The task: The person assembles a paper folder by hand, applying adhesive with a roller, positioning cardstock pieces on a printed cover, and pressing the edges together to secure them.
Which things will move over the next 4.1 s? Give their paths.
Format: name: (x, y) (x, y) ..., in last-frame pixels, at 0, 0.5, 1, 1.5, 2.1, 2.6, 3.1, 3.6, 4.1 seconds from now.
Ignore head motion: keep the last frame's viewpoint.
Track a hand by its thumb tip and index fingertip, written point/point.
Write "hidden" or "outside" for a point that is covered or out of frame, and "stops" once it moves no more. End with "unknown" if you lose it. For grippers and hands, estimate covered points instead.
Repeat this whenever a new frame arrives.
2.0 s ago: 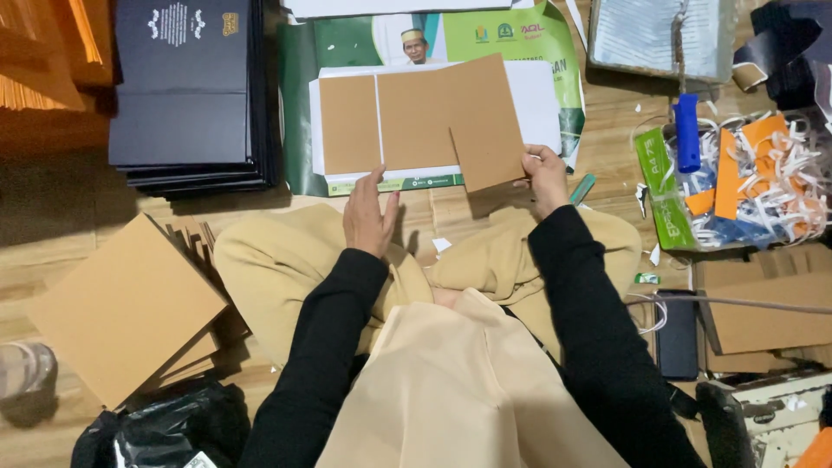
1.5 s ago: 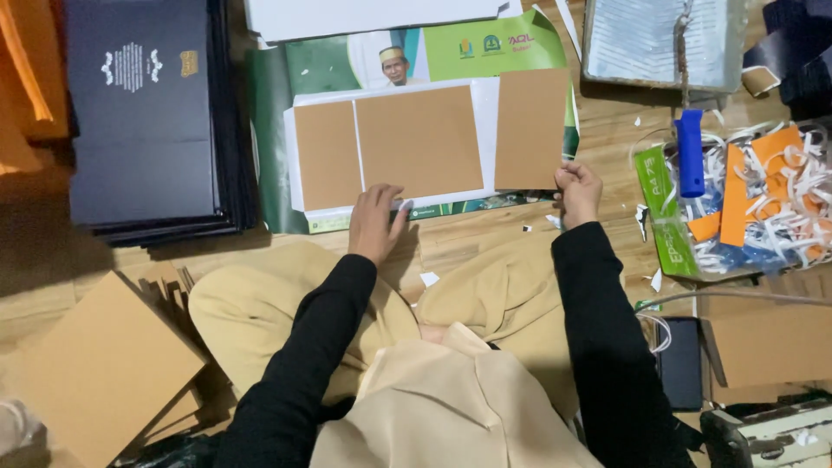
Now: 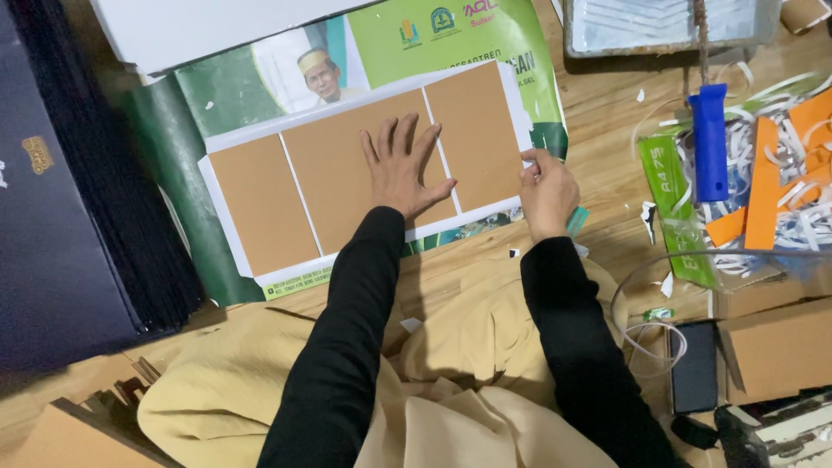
left hand: (452, 180)/(439, 125) (454, 181)/(441, 125) (455, 183)/(441, 126) (454, 182)/(440, 126) (455, 183)/(440, 127) (455, 183)/(439, 127) (460, 179)/(437, 126) (361, 271)/(327, 241) (403, 295)/(396, 290)
right hand: (527, 173)/(524, 158) (525, 175)/(523, 160) (525, 175)/(524, 162) (523, 175)/(522, 161) (526, 172)/(521, 160) (522, 172)/(521, 160) (523, 169)/(522, 159) (527, 199)/(537, 172) (490, 245)/(493, 236)

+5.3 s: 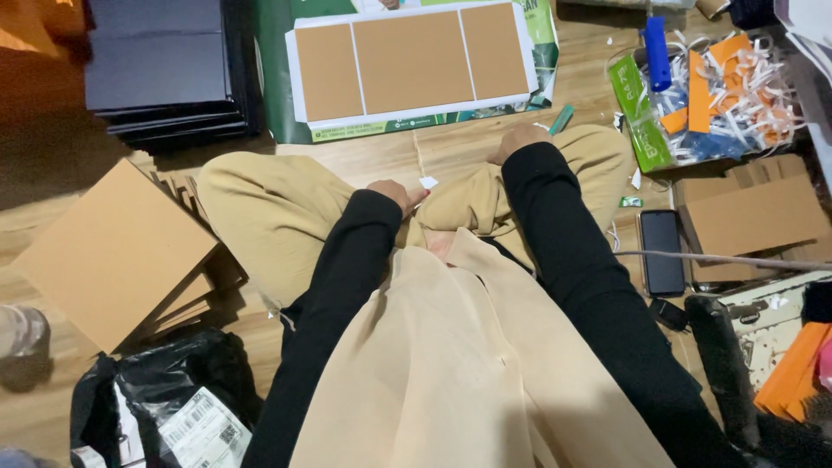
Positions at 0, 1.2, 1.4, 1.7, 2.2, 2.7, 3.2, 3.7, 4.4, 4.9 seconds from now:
left hand: (431, 190)/(396, 202) (474, 93)/(452, 61) (478, 106)/(449, 65) (478, 105)/(449, 63) (477, 104)/(449, 63) (477, 103)/(449, 63) (477, 102)/(449, 63) stops
right hand: (486, 151)/(514, 142) (485, 97)/(524, 64) (480, 97)/(520, 66) (484, 100)/(520, 65) (489, 95)/(530, 65) (497, 92)/(530, 73) (518, 88)/(530, 76) stops

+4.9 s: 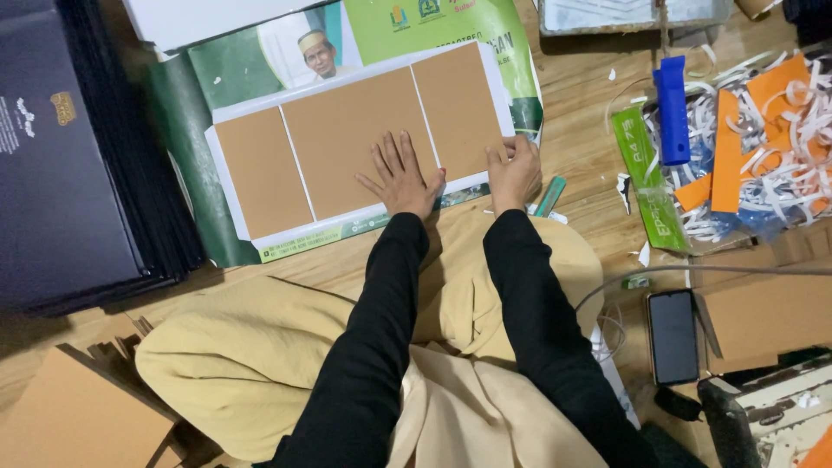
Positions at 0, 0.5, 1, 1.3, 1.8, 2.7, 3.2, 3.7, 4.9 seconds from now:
left hand: (442, 171)/(404, 132) (442, 170)/(404, 132) (441, 170)/(405, 133) (441, 170)/(405, 132) (444, 171)/(406, 132) (426, 285)/(422, 285) (407, 280)/(401, 273) (377, 229)/(374, 210) (374, 230)/(360, 216)
right hand: (488, 151)/(504, 143) (490, 151)/(504, 145) (490, 152)/(504, 146) (489, 152)/(504, 147) (491, 150)/(504, 145) (466, 254)/(476, 248) (473, 228)/(483, 227) (501, 183)/(513, 171) (518, 167)/(521, 170)

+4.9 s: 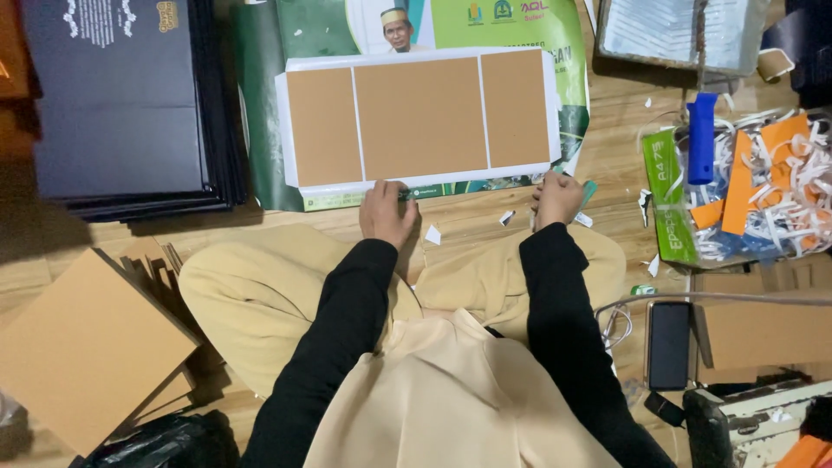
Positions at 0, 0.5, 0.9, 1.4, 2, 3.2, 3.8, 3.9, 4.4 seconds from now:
left hand: (412, 202)/(401, 186) (306, 202)/(290, 209) (296, 203)/(287, 202) (275, 215)/(266, 220) (316, 198)/(279, 198) (442, 275)/(433, 273) (442, 272)/(434, 268) (440, 268)/(435, 263) (407, 226)/(408, 225)
right hand: (547, 172)/(549, 175) (553, 177)/(568, 177) (559, 171)/(565, 169) (548, 186)/(555, 181) (533, 188)/(567, 179) outside (575, 182)/(600, 153) (569, 184)/(588, 158) (564, 188)/(569, 172)

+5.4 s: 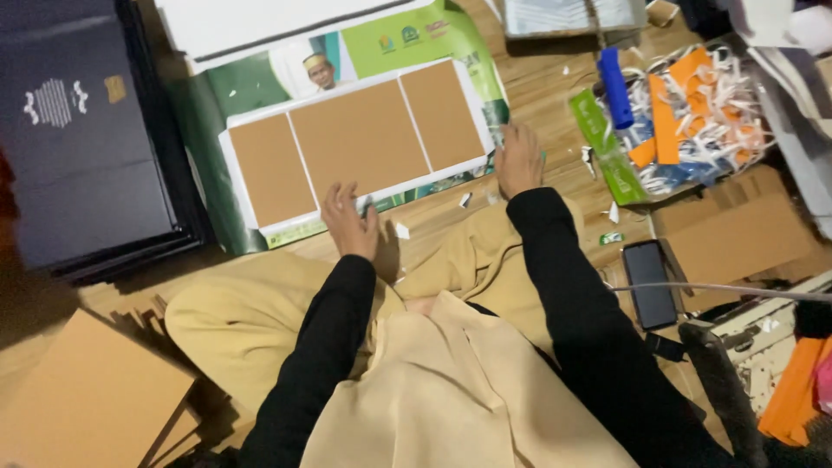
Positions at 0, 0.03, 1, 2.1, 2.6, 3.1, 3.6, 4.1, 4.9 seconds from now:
left hand: (373, 208)/(353, 186) (377, 206)/(359, 183) outside (106, 391)/(52, 415) (213, 236)/(204, 242) (353, 227)/(363, 235) (372, 228)/(374, 242) (396, 238)/(393, 235) (391, 234)/(383, 234)
right hand: (498, 148)/(501, 129) (497, 146)/(499, 129) (521, 131)/(521, 115) (487, 153)/(497, 128) (495, 149)/(491, 136) (492, 156)/(487, 148) (490, 157)/(486, 151) (486, 164)/(483, 158) (497, 104)/(499, 80)

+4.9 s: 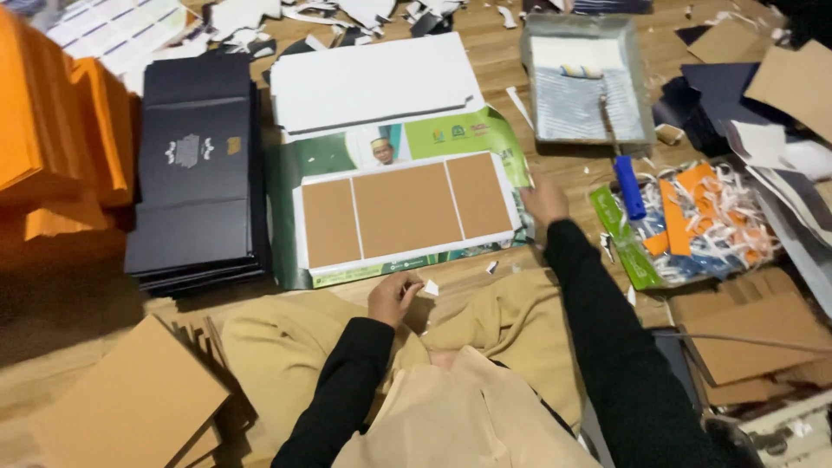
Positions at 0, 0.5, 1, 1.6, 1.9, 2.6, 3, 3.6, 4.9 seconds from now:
left hand: (424, 285)/(416, 284) (422, 290)/(417, 289) (421, 288)/(422, 289) (411, 283)/(405, 298) (427, 293)/(423, 295) (433, 322)/(413, 341) (444, 324)/(411, 334) (424, 300)/(413, 308) (469, 215)/(456, 181)
right hand: (526, 188)/(529, 170) (488, 116)/(480, 91) (661, 154)/(719, 153) (462, 257)/(460, 260) (548, 221)/(548, 222) (507, 275)/(518, 272) (498, 275)/(516, 268) (512, 235)/(517, 237) (497, 194)/(505, 180)

